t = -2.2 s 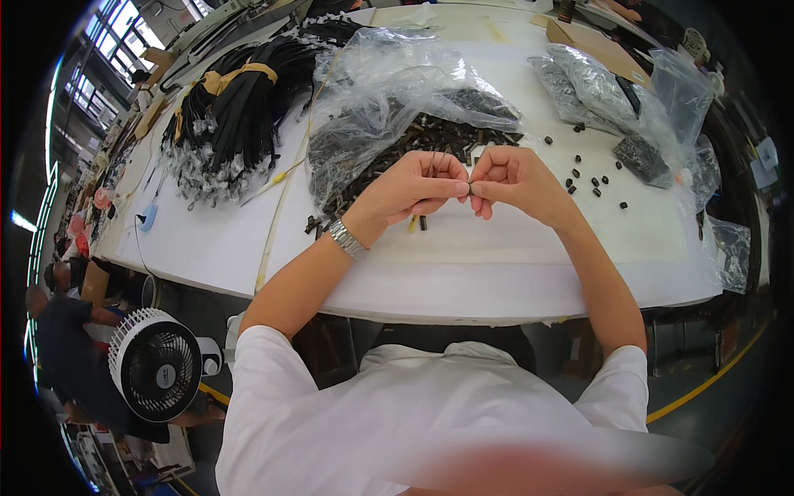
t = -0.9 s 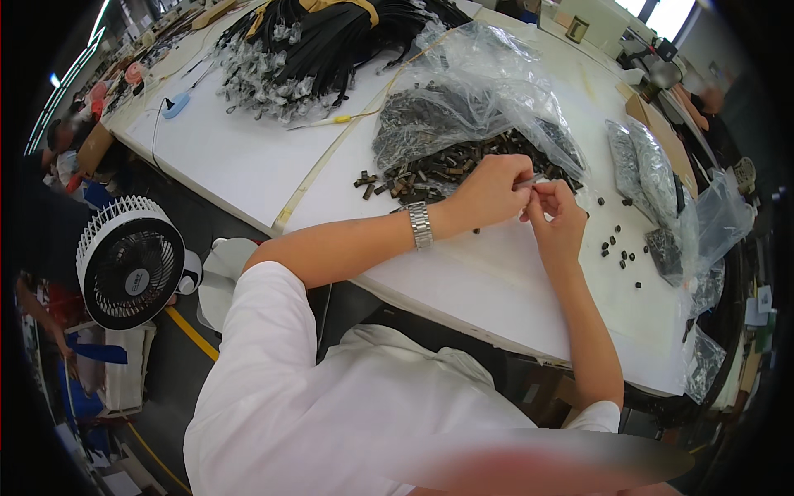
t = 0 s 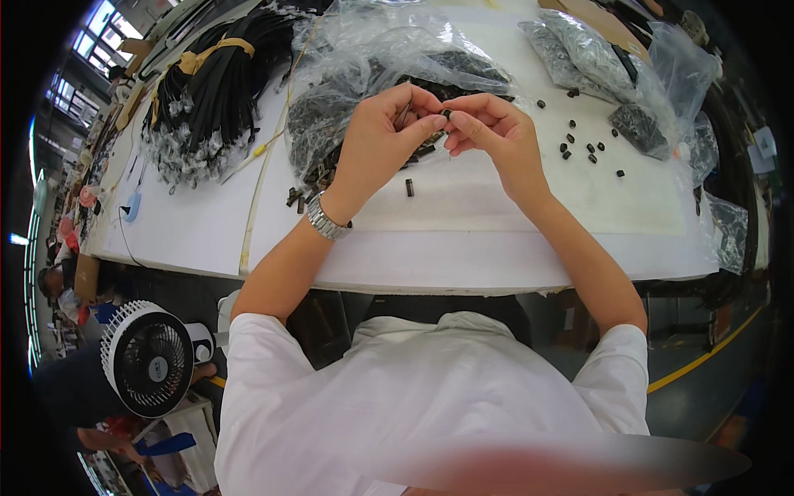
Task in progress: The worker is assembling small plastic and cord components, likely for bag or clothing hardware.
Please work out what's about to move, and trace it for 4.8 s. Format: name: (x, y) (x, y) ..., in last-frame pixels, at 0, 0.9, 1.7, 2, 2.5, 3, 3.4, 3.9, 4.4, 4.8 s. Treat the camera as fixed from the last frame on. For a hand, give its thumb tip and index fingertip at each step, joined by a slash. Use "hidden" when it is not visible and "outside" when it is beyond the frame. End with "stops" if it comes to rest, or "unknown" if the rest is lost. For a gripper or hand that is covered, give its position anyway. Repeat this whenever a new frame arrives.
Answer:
small black loop piece: (447, 114) (448, 128) (448, 131) (449, 133) (450, 130) (452, 133) (451, 133) (456, 120) (455, 129) (447, 134)
thin metal tool with yellow handle: (403, 117) (410, 118) (412, 125) (399, 152) (400, 148) (401, 148) (401, 149) (446, 124) hidden hidden
left hand: (441, 118)/(437, 109) (441, 127)/(437, 130) (443, 129)/(437, 134) (445, 124)/(442, 131) (443, 120)/(444, 128) (446, 125)/(444, 131) (447, 129)/(445, 133) (446, 135)/(457, 120) (445, 142)/(451, 131) (429, 144)/(430, 142)
right hand: (461, 113)/(449, 107) (455, 127)/(453, 128) (453, 133)/(446, 132) (456, 135)/(447, 134) (457, 132)/(452, 121) (457, 137)/(457, 131) (457, 136)/(457, 131) (473, 116)/(478, 112) (459, 135)/(467, 127) (449, 143)/(457, 135)

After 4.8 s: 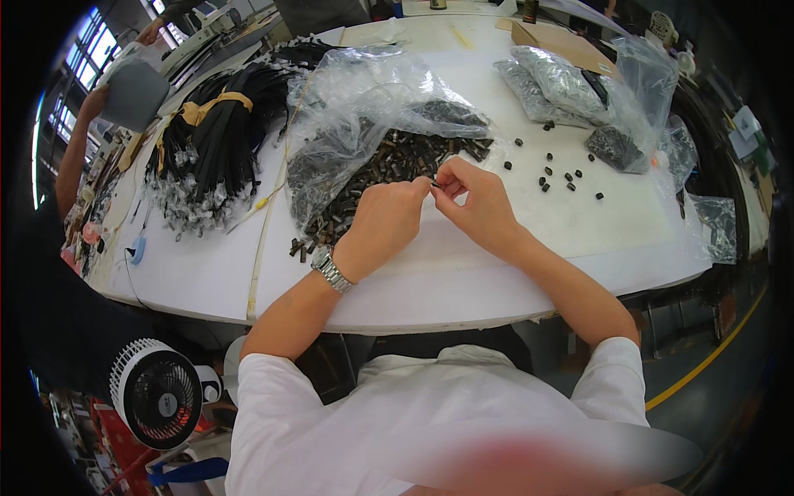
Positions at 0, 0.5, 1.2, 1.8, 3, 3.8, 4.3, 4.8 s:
small black loop piece: (433, 184) (436, 172) (438, 198) (433, 177) (424, 195) (512, 163) (552, 149) (552, 149)
thin metal tool with yellow handle: hidden hidden hidden (409, 191) (387, 217) (392, 203) (395, 190) (395, 183)
left hand: (417, 194)/(418, 192) (426, 186)/(425, 185) (419, 203)/(414, 212) (420, 178)/(422, 204) (419, 192)/(416, 217) (422, 175)/(426, 193) (417, 161)/(424, 168) (427, 168)/(436, 169)
right hand: (434, 192)/(441, 184) (441, 179)/(439, 167) (445, 198)/(431, 193) (438, 186)/(434, 178) (435, 203)/(432, 197) (532, 159)/(536, 161) (457, 184)/(447, 167) (441, 181)/(438, 172)

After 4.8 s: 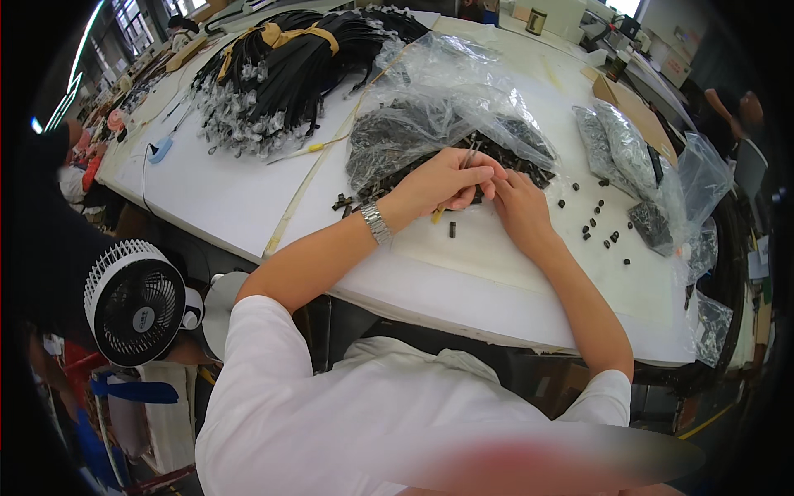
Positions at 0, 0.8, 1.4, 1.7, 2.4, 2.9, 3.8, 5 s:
small black loop piece: hidden (493, 182) (509, 189) (505, 193) (500, 202) (503, 202) (505, 194) (501, 188)
thin metal tool with yellow handle: (459, 177) (464, 165) (483, 178) (479, 182) (479, 193) stops
left hand: (495, 175)/(501, 180) (488, 171)/(495, 179) (508, 189)/(487, 202) (502, 191)/(483, 205) (501, 197)/(485, 201) (499, 198)/(485, 202) (502, 194)/(494, 198) (498, 191)/(498, 184)
right hand: (494, 191)/(495, 182) (501, 186)/(501, 180) (510, 192)/(508, 191) (507, 198)/(510, 195) (501, 207)/(503, 206) (508, 204)/(508, 205) (509, 197)/(506, 203) (510, 191)/(504, 200)

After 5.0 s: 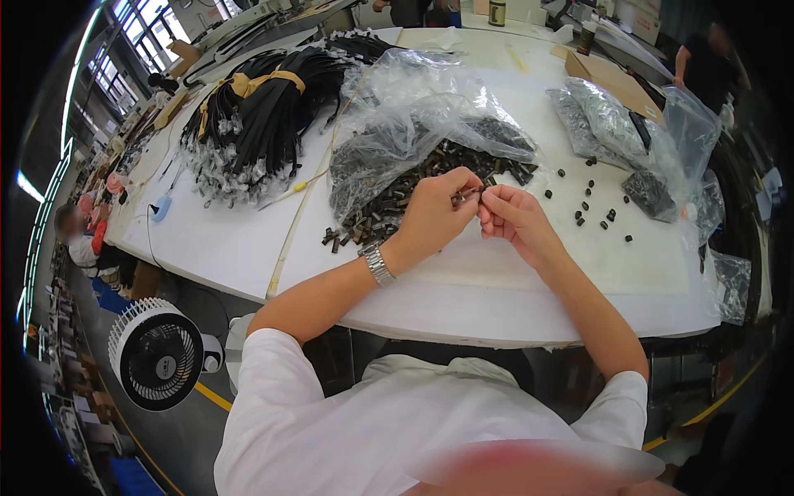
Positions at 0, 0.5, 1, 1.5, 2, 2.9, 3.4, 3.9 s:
small black loop piece: (481, 191) hidden hidden hidden hidden (464, 201) (464, 189) (464, 178)
thin metal tool with yellow handle: (460, 198) (443, 192) (442, 195) (440, 199) (439, 199) (428, 196) (438, 200) (427, 200)
left hand: (479, 194)/(478, 187) (461, 188)/(463, 188) (458, 186)/(462, 184) (458, 192)/(463, 190) (461, 194)/(465, 192) (460, 196)/(457, 194) (458, 207)/(452, 208) (459, 175)/(459, 178)
right hand: (491, 192)/(487, 201) (468, 181)/(465, 195) (466, 181)/(465, 190) (465, 192)/(466, 198) (475, 200)/(473, 202) (476, 207)/(479, 210) (458, 223)/(463, 223) (468, 188)/(479, 184)

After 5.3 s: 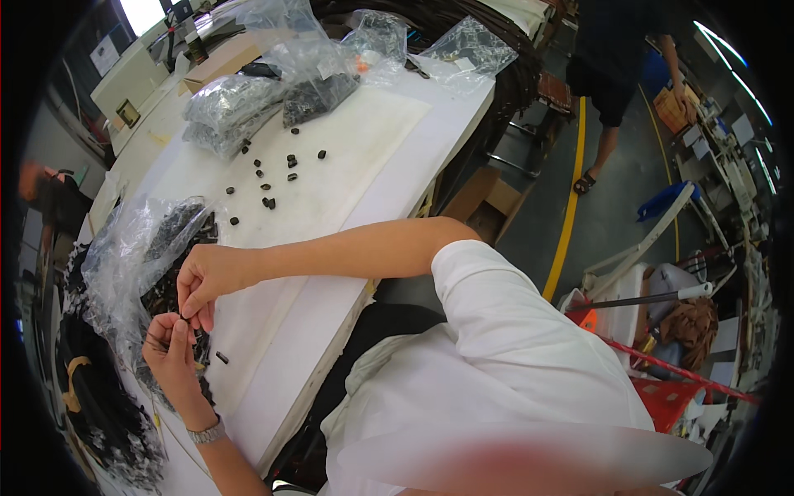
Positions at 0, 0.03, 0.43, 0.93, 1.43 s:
left hand: (177, 314)/(181, 319) (177, 314)/(181, 319) (180, 313)/(180, 314) (181, 317)/(184, 318) (184, 309)/(184, 303)

